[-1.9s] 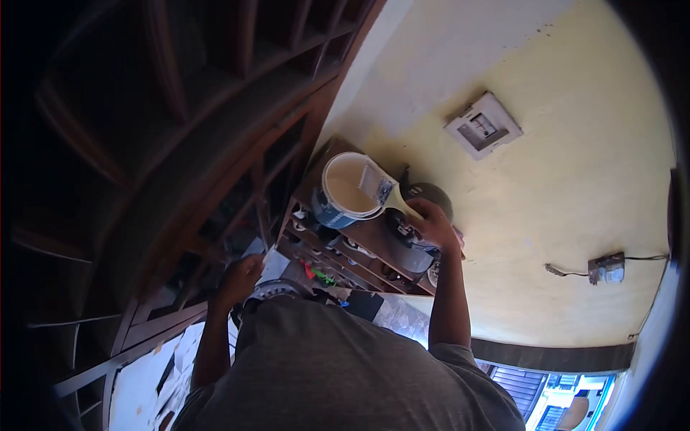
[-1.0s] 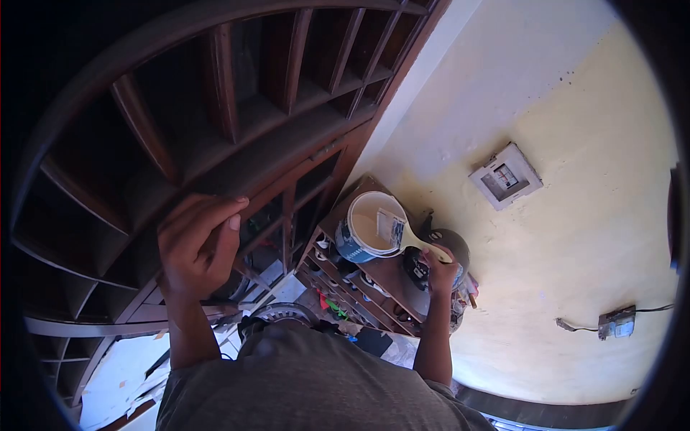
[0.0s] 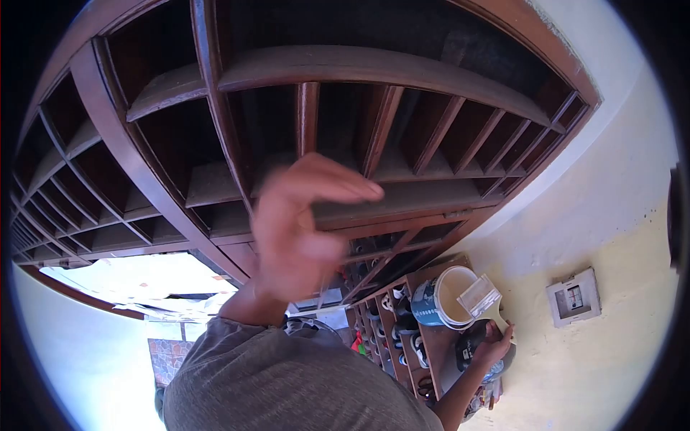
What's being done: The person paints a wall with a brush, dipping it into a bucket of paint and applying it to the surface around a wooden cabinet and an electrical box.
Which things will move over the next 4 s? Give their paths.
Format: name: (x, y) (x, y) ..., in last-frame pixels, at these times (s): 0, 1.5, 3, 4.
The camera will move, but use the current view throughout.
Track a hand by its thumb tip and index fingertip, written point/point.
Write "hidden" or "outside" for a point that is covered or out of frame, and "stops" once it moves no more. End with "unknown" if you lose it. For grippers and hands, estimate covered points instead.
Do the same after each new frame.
left hand: (344, 250)/(359, 195) (357, 117)/(277, 83) (182, 200)/(159, 187) (355, 125)/(272, 96)

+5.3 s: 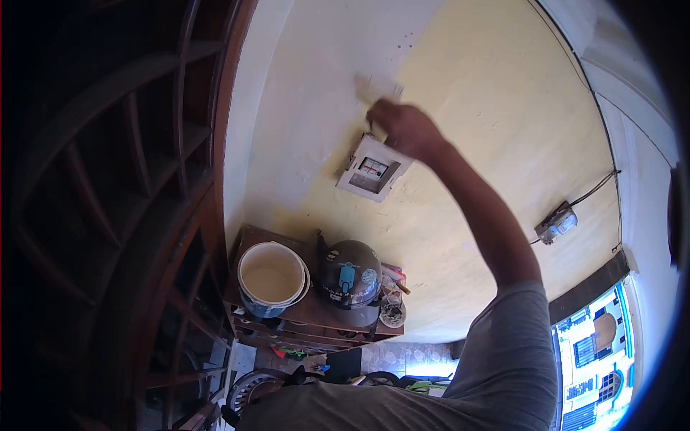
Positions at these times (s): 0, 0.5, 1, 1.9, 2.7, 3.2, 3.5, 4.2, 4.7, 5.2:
wide paintbrush with pale yellow handle: (377, 105) hidden hidden outside outside (391, 47) (436, 11) outside (359, 48) (405, 47)

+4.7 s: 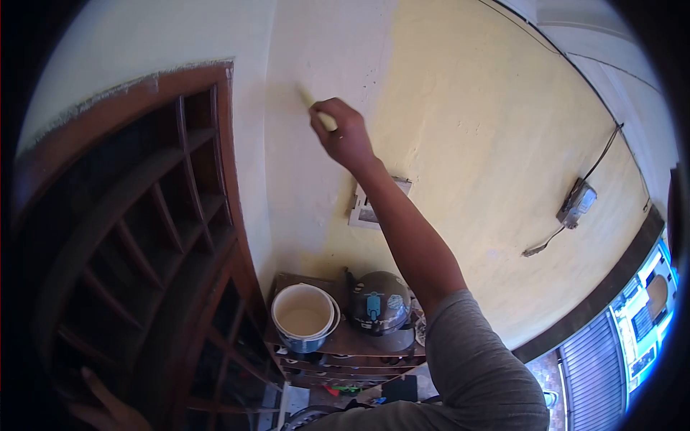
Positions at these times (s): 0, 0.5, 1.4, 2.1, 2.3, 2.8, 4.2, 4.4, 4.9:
wide paintbrush with pale yellow handle: (316, 108) (359, 90) (350, 97) (344, 126) (364, 40) (346, 129) (347, 65) (334, 152) (348, 54)
right hand: (314, 118)/(316, 111) (340, 109)/(342, 97) (345, 102)/(348, 98) (345, 132)/(339, 127) (364, 42)/(357, 35) (351, 135)/(342, 130) (354, 89)/(341, 80) (334, 181)/(331, 174) (347, 59)/(346, 56)

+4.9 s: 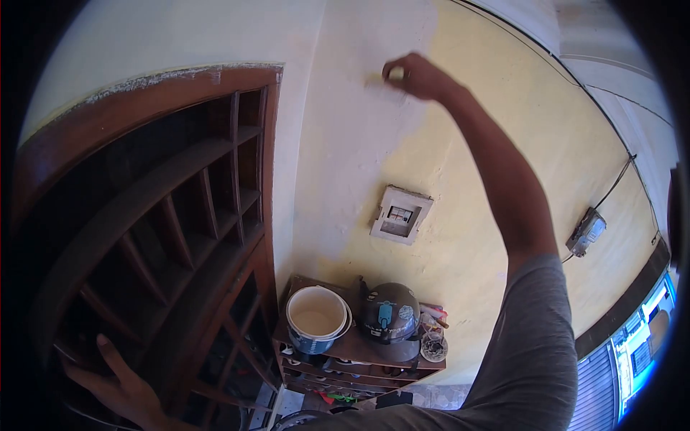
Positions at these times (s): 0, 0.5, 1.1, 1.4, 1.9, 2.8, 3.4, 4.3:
wide paintbrush with pale yellow handle: (389, 75) (397, 50) (431, 6) (403, 62) (398, 21) (416, 22) (421, 24) (418, 33)
right hand: (389, 80)/(387, 76) (402, 56)/(393, 51) (424, 5)/(428, 6) (404, 66)/(401, 61) (389, 19)/(393, 20) (409, 12)/(413, 15) (434, 12)/(432, 14) (420, 31)/(420, 32)

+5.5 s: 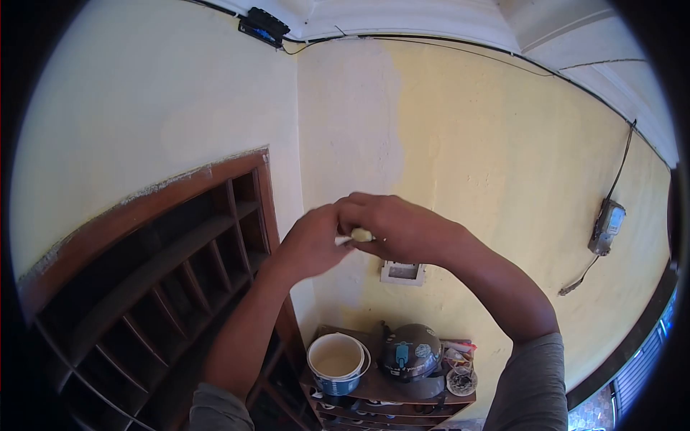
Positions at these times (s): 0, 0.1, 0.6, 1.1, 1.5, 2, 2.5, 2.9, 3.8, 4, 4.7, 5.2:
wide paintbrush with pale yellow handle: (358, 236) (368, 216) (338, 49) (353, 66) (348, 209) (350, 70) (356, 90) (354, 220) (352, 146) (352, 126) (358, 137) (354, 147)
left hand: (353, 249)/(355, 219) (362, 229)/(357, 213) (346, 59)/(347, 49) (358, 72)/(355, 65) (348, 209)/(350, 202) (348, 58)/(338, 53) (357, 91)/(360, 87) (354, 219)/(358, 213) (357, 60)/(357, 53) (352, 128)/(358, 123) (357, 141)/(359, 133) (362, 61)/(361, 54)
right hand: (355, 242)/(347, 227) (367, 233)/(361, 211) (486, 130)/(498, 116) (488, 138)/(496, 121) stops

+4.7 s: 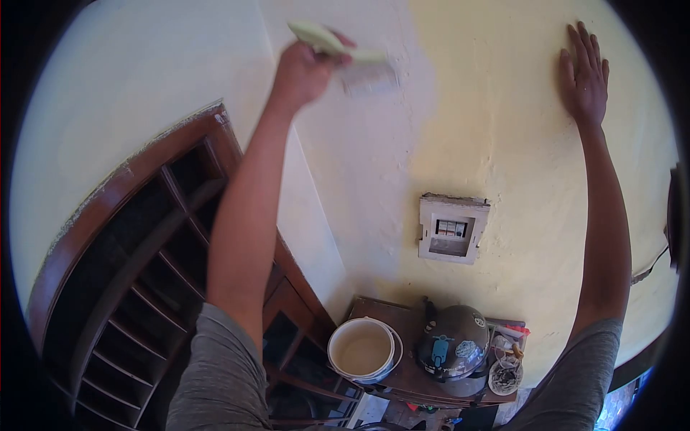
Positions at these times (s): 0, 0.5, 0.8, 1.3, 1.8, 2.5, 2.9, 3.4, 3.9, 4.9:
wide paintbrush with pale yellow handle: (347, 54) (344, 69) (341, 79) (373, 168) (365, 110) (375, 184) (379, 160) (367, 160) (390, 182) (325, 180)
left hand: (347, 60)/(347, 47) outside (335, 81)/(348, 69) (372, 175)/(377, 165) (363, 107)/(372, 107) (372, 186)/(379, 180) (374, 159)/(385, 155) (374, 168)/(379, 157) (404, 178)/(403, 177) (337, 179)/(337, 176)

